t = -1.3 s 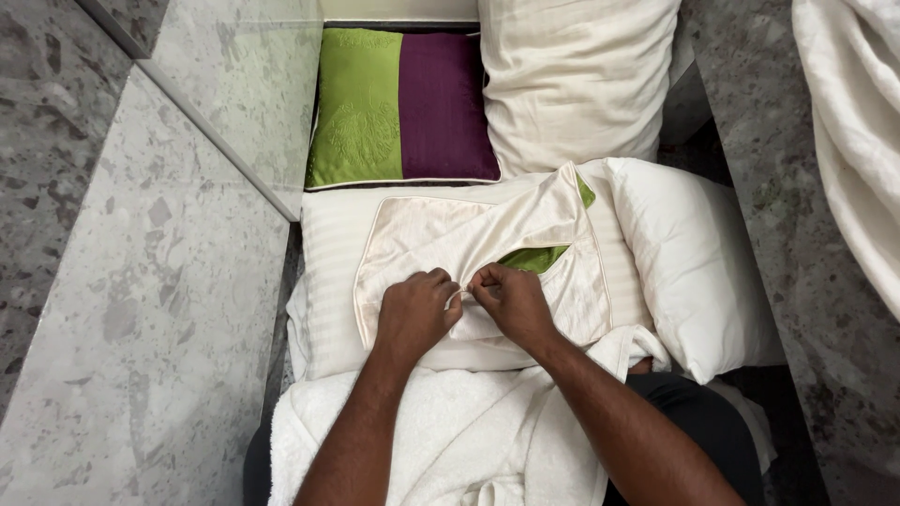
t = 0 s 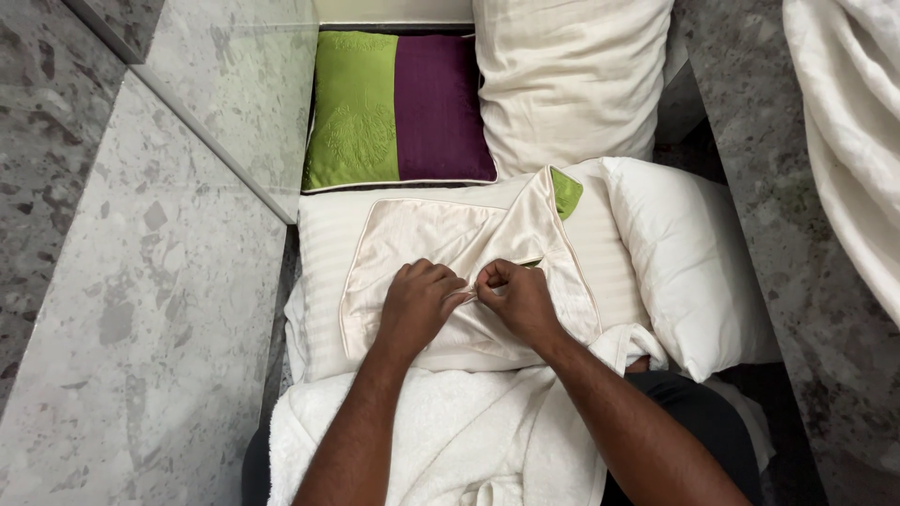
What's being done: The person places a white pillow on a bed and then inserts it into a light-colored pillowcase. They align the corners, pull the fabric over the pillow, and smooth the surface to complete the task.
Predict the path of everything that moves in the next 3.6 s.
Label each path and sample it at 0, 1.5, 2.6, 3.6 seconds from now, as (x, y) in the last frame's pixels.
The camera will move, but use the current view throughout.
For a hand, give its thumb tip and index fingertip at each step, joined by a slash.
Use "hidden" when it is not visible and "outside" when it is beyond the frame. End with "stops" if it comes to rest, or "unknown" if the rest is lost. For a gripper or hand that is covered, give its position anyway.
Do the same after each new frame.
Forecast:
right hand: (480, 288)/(480, 285) (489, 285)/(492, 282) (521, 273)/(525, 271) (521, 273)/(525, 270)

